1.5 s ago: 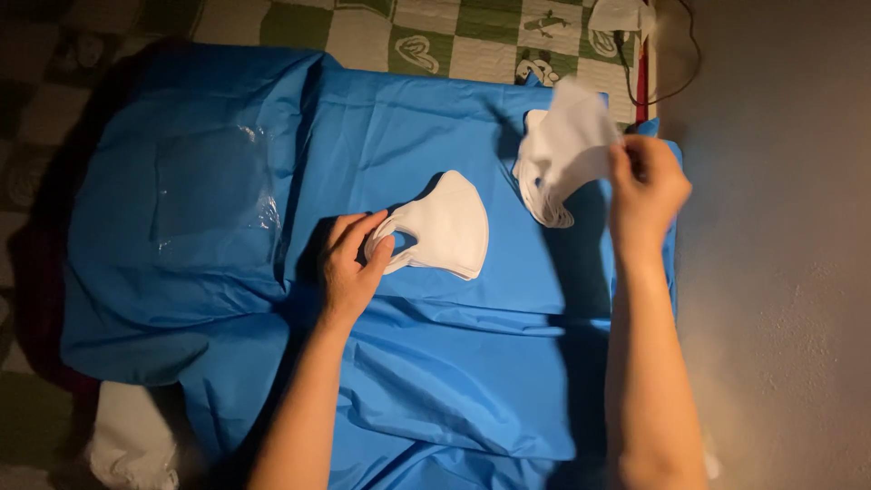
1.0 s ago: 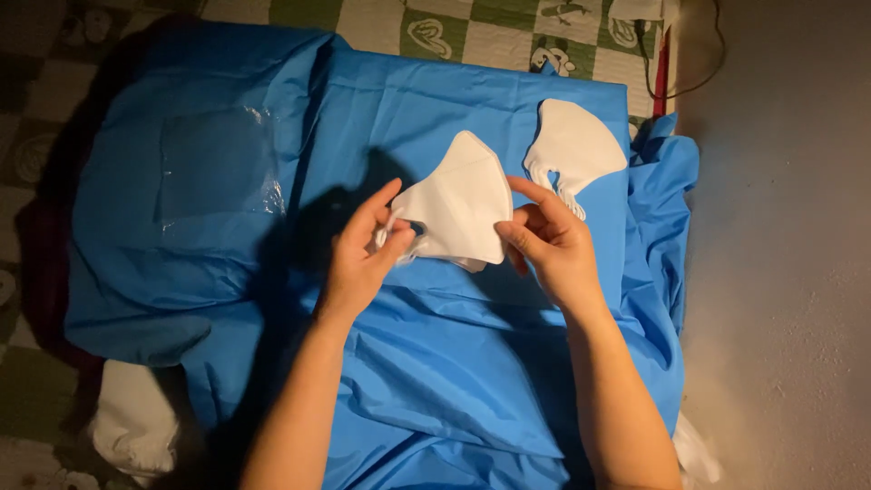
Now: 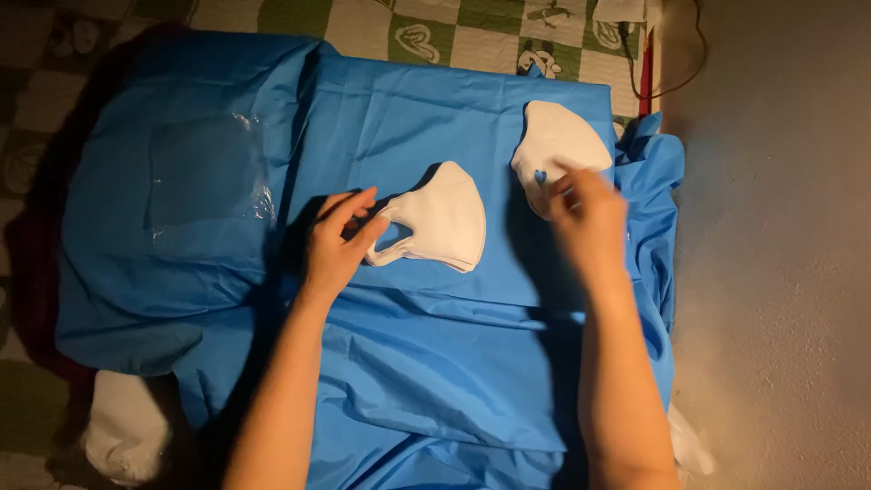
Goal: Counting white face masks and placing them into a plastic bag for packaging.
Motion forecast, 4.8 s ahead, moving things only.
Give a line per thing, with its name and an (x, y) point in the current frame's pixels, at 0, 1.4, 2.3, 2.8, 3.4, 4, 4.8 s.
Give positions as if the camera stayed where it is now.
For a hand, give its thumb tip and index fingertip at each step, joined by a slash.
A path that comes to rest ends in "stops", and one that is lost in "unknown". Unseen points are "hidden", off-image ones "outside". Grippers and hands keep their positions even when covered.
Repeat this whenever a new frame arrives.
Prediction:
white face mask: (559, 143) (562, 140) (448, 212) (444, 214) (449, 213) (449, 213) hidden
white face mask: hidden hidden (564, 145) (564, 145) (564, 145) (561, 136) (491, 197)
left hand: (386, 221)/(373, 191) (376, 212)/(370, 191) (390, 219)/(387, 194) (388, 224)/(385, 205) (365, 206)/(363, 188) (368, 208)/(366, 190) (385, 230)/(371, 168)
right hand: (551, 193)/(549, 182) (602, 149)/(601, 150) (484, 235)/(485, 195) (486, 236)/(472, 213) (584, 159)/(619, 119) (569, 163)/(605, 114) (532, 217)/(540, 196)

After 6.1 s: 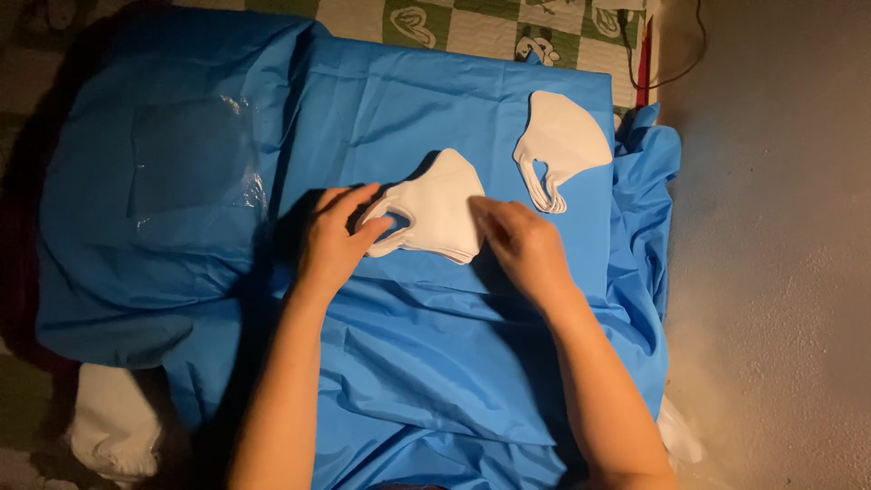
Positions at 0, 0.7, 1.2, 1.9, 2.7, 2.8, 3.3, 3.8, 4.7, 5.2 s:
white face mask: (562, 137) (562, 137) (561, 130) (566, 145) (449, 206) (447, 209) stops
left hand: (387, 219)/(373, 187) (358, 199)/(362, 181) (359, 199)/(362, 182) (385, 209)/(369, 171) (389, 209)/(380, 179) (392, 214)/(380, 183) (384, 223)/(379, 198) (354, 196)/(345, 174) (357, 197)/(352, 178) (356, 198)/(351, 179)
right hand: (482, 225)/(479, 212) (580, 156)/(612, 123) (582, 159)/(606, 113) (595, 172)/(603, 164) (485, 222)/(489, 179) (483, 226)/(484, 183) (476, 230)/(465, 207) (584, 166)/(613, 126) (568, 164)/(605, 113) (576, 151)/(591, 142)

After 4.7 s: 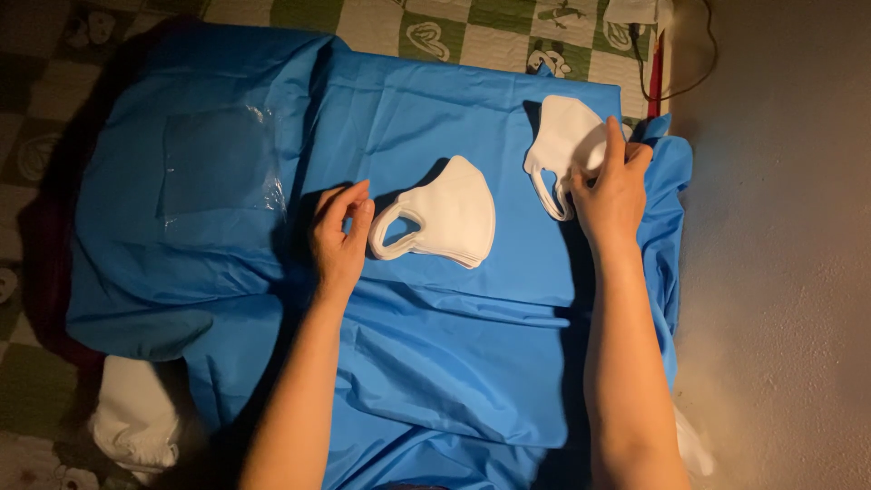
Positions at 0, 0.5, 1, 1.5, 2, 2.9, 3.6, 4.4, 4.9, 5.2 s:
white face mask: (566, 139) (563, 146) (500, 183) (451, 198) (445, 203) (450, 210) (450, 210) (450, 210) hidden hidden
white face mask: hidden hidden (570, 145) (570, 145) (570, 145) (570, 145) (565, 141) (543, 156) (462, 192) (450, 201)
left hand: (369, 201)/(365, 182) (368, 202)/(363, 183) (389, 220)/(381, 164) (383, 203)/(378, 173) (389, 221)/(389, 192) (368, 202)/(364, 182) (367, 203)/(366, 185) (365, 203)/(355, 174) (402, 217)/(373, 163) (387, 206)/(377, 175)
right hand: (577, 171)/(614, 121) (586, 158)/(600, 149) (544, 189)/(548, 183) (490, 213)/(490, 176) (489, 220)/(475, 205) (591, 169)/(624, 128) (591, 170)/(615, 129) (584, 174)/(587, 171) (502, 215)/(511, 173) (489, 218)/(492, 179)

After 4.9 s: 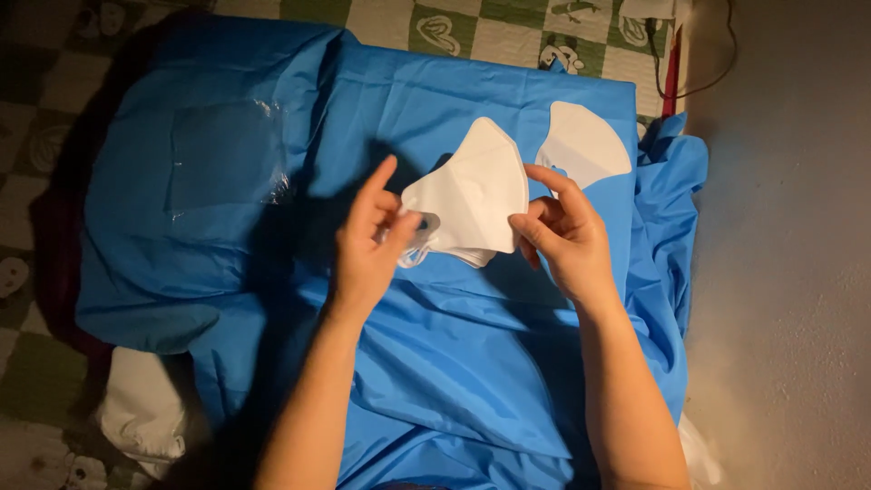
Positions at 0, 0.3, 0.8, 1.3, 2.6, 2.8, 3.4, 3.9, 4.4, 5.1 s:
white face mask: (472, 193) (460, 201) (456, 206) (460, 209) (460, 209) (460, 209) hidden hidden hidden hidden
white face mask: (587, 144) (587, 144) (587, 144) (587, 144) (572, 153) (544, 170) (460, 201) (457, 211) hidden hidden
stack of white face masks: (461, 252) (461, 252) (461, 252) (461, 252) (461, 252) (461, 252) (461, 252) (461, 252) (451, 223) (472, 222)
left hand: (411, 217)/(382, 162) (396, 205)/(386, 174) (409, 224)/(400, 187) (403, 213)/(387, 181) (381, 208)/(378, 185) (409, 223)/(392, 171) (395, 204)/(390, 176) (408, 210)/(390, 184) (459, 205)/(430, 182) (472, 245)/(447, 201)
right hand: (513, 217)/(523, 173) (500, 219)/(503, 179) (497, 225)/(488, 201) (563, 190)/(563, 187) (615, 162)/(617, 157) (597, 189)/(596, 186) (506, 222)/(513, 179) (503, 228)/(514, 190) (477, 237)/(499, 197) (482, 249)/(505, 182)

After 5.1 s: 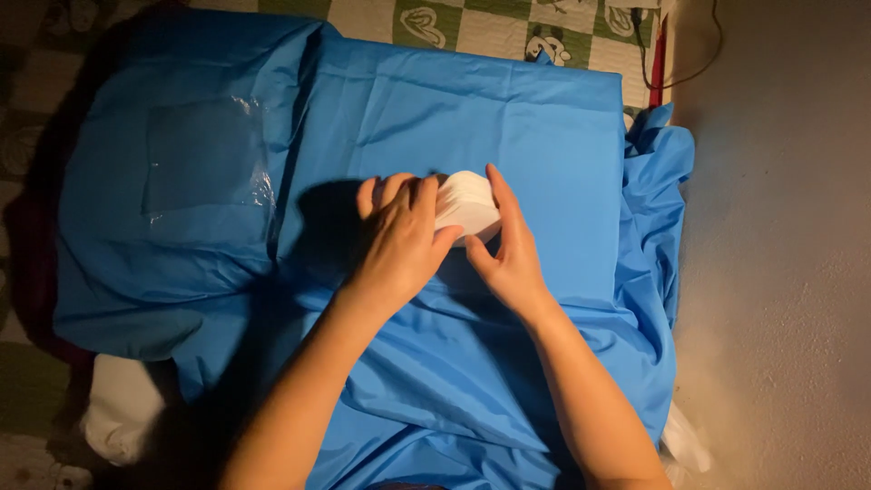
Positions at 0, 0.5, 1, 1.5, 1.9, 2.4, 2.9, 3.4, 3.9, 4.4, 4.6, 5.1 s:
stack of white face masks: (463, 208) (456, 216) (459, 218) (459, 218) (446, 215) (449, 223) (439, 237) (474, 246) (465, 244) (465, 243) (471, 249) (471, 254)
clear plastic bag: (208, 157) (208, 157) (208, 157) (208, 157) (208, 157) (208, 157) (208, 157) (208, 157) (208, 157) (250, 126) (331, 103) (447, 149)
left hand: (461, 234)/(435, 190) (464, 243)/(439, 179) (459, 239)/(442, 187) (461, 242)/(446, 191) (450, 239)/(426, 194) (452, 246)/(431, 206) (443, 254)/(417, 210) (416, 289)/(409, 240) (279, 228)/(276, 203) (195, 134)/(201, 119) (326, 136)/(332, 135) (444, 188)/(444, 182)
right hand: (471, 239)/(493, 170) (461, 251)/(482, 181) (464, 246)/(494, 181) (468, 247)/(502, 178) (489, 242)/(530, 168) (472, 260)/(496, 175) (458, 270)/(477, 192) (510, 249)/(526, 185) (492, 242)/(502, 191) (499, 241)/(501, 188) (500, 251)/(505, 200) (499, 245)/(491, 215)

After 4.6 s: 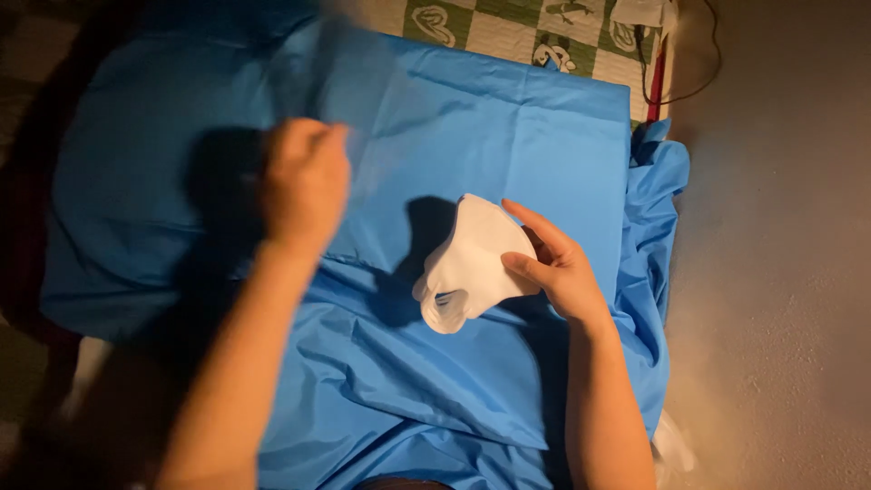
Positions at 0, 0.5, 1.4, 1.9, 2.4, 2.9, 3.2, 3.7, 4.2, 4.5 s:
stack of white face masks: (480, 257) (479, 264) (468, 253) (471, 248) (457, 246) (451, 238) (455, 238) (458, 222) (466, 220) (466, 219)
clear plastic bag: (347, 102) (460, 156) (471, 165) (482, 162) (460, 173) (455, 170) (457, 171) (466, 157) stops
left hand: (333, 134)/(339, 134) (447, 193)/(448, 188) (447, 224)/(393, 164) (463, 242)/(444, 200) (447, 232)/(423, 194) (450, 223)/(426, 193) (449, 222)/(430, 193) (425, 225)/(429, 198) (429, 229)/(432, 201) (431, 239)/(431, 197)
right hand: (501, 259)/(507, 209) (502, 253)/(496, 223) (494, 240)/(495, 219) (501, 238)/(501, 218) (494, 286)/(488, 225) (493, 248)/(470, 207) (488, 249)/(469, 209) (490, 239)/(478, 200) (494, 232)/(472, 189) (496, 237)/(471, 189)

